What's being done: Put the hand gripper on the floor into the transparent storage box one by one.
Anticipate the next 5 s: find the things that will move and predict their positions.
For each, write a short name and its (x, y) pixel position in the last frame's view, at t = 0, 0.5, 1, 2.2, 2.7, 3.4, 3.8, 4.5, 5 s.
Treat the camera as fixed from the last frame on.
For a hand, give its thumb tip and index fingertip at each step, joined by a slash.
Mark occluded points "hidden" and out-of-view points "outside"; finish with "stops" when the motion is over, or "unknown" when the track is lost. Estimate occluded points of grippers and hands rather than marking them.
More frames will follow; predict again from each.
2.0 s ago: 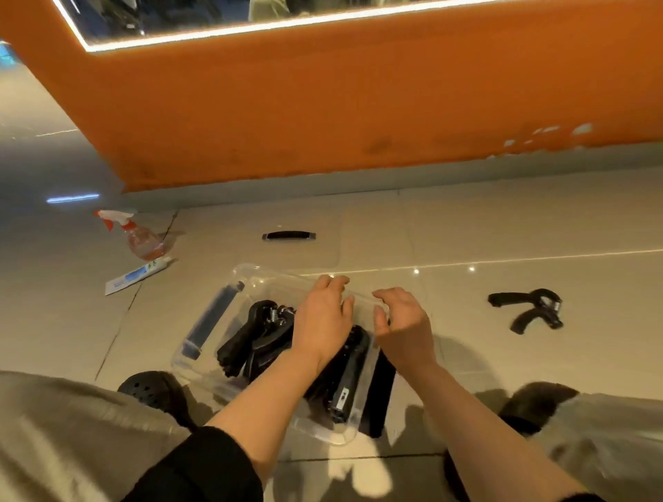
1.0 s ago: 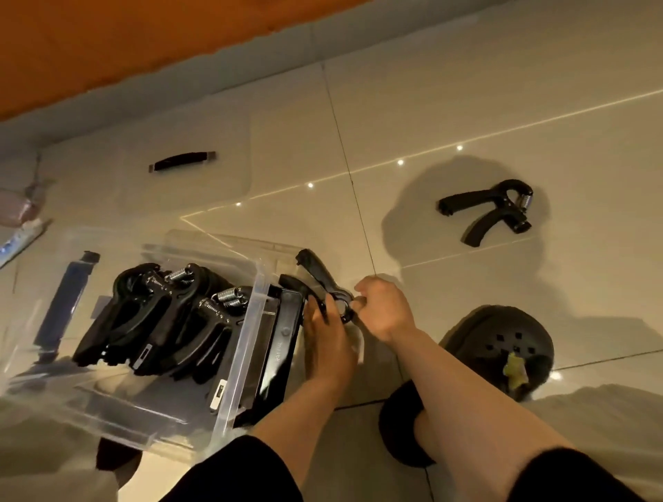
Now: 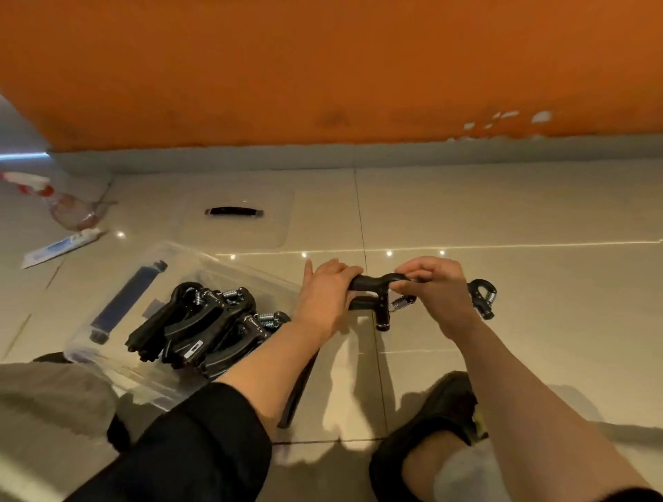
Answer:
black hand gripper: (375, 294) (246, 273) (189, 283) (236, 341) (243, 357) (253, 351) stops
black hand gripper: (481, 297) (481, 297) (481, 297) (481, 297) (481, 297) (481, 297) (481, 297) (470, 294) (461, 305)
left hand: (354, 286)/(362, 264) (233, 286)/(234, 261) (179, 299)/(192, 278) (219, 365)/(229, 351) (215, 365)/(245, 326) (312, 335)/(329, 314) (401, 317)/(411, 304) (465, 308)/(463, 294) (454, 322)/(455, 315)
right hand: (394, 287)/(397, 275) (270, 302)/(280, 278) (191, 285)/(192, 287) (229, 365)/(244, 361) (238, 369)/(250, 358) (344, 357)/(354, 340) (438, 326)/(446, 316) (499, 314)/(492, 299) (494, 326)/(487, 319)

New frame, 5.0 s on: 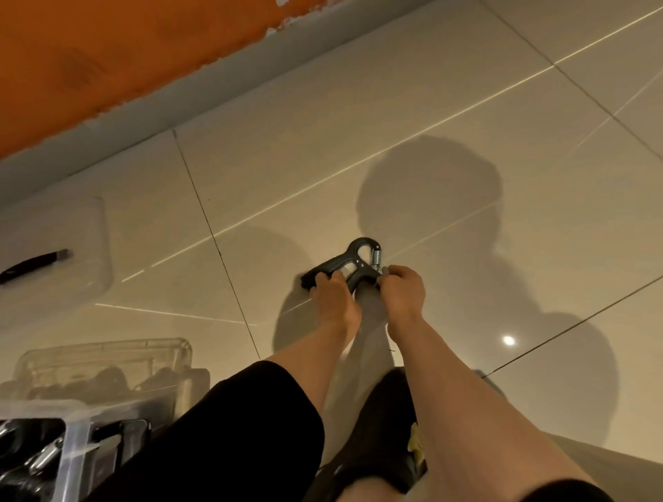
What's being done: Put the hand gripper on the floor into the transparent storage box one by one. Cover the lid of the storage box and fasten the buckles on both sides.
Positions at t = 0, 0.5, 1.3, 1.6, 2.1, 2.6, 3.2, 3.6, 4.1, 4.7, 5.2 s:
black hand gripper: (350, 266) (321, 247) (54, 367) outside (17, 441) (47, 430) (57, 427) (79, 439) stops
clear lid with black handle: (29, 266) (29, 266) (29, 266) (29, 266) (29, 266) (29, 266) (29, 266) (29, 266) (29, 266) (31, 266) (51, 271)
left hand: (342, 299)/(343, 286) (297, 289)/(304, 272) outside outside outside outside outside outside outside outside (21, 277)/(16, 265)
right hand: (384, 288)/(375, 281) (341, 293)/(336, 286) outside outside outside outside outside outside outside (26, 281)/(35, 254) (35, 275)/(41, 234)

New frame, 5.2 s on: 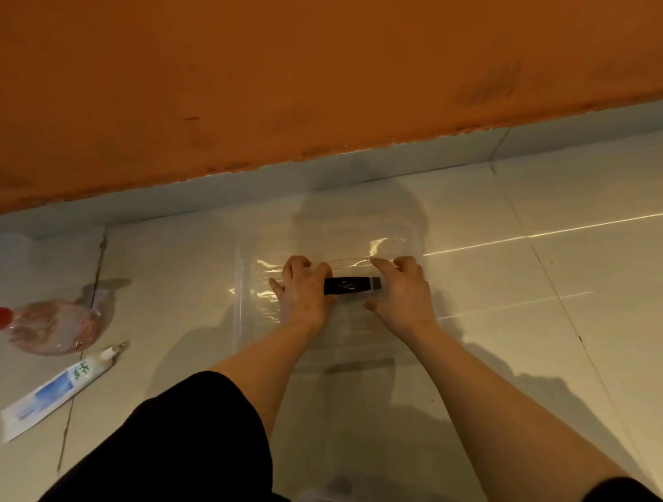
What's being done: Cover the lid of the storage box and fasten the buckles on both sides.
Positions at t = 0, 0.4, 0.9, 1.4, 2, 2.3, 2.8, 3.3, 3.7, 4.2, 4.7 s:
clear lid with black handle: (334, 285) (340, 260) (457, 296) outside outside outside outside outside outside outside outside
left hand: (332, 291)/(328, 275) (339, 267)/(334, 248) (282, 336)/(212, 288) outside outside outside outside outside outside outside outside
right hand: (364, 298)/(376, 251) (411, 261)/(457, 248) outside unknown

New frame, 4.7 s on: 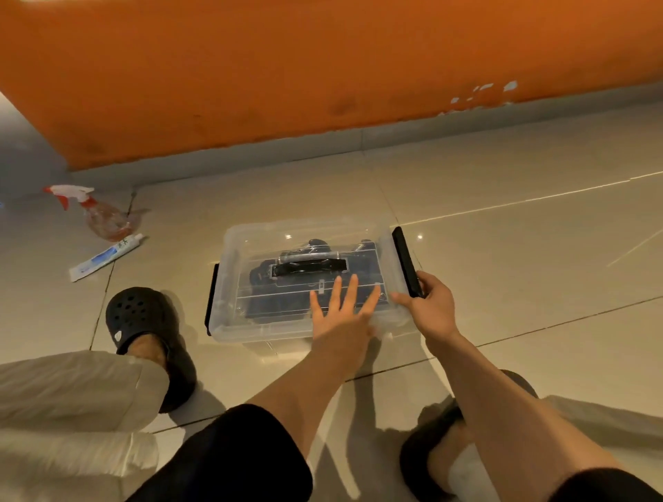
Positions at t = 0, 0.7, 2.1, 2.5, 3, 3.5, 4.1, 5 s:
clear storage box with black buckles: (311, 292) (309, 292) (334, 288) (331, 287) (329, 286) (337, 286) (327, 288) (325, 284)
left hand: (376, 333)/(379, 286) (376, 330)/(379, 282) (216, 307)/(177, 280) (210, 317)/(195, 294) (208, 324)/(190, 295) (222, 323)/(202, 293) (244, 318)/(202, 290) (284, 322)/(217, 289)
right hand: (388, 294)/(405, 274) (397, 296)/(405, 275) (217, 311)/(220, 278) (216, 312)/(222, 279) (217, 312)/(221, 279) (220, 312)/(223, 280) (309, 327)/(327, 274) (360, 313)/(350, 264)

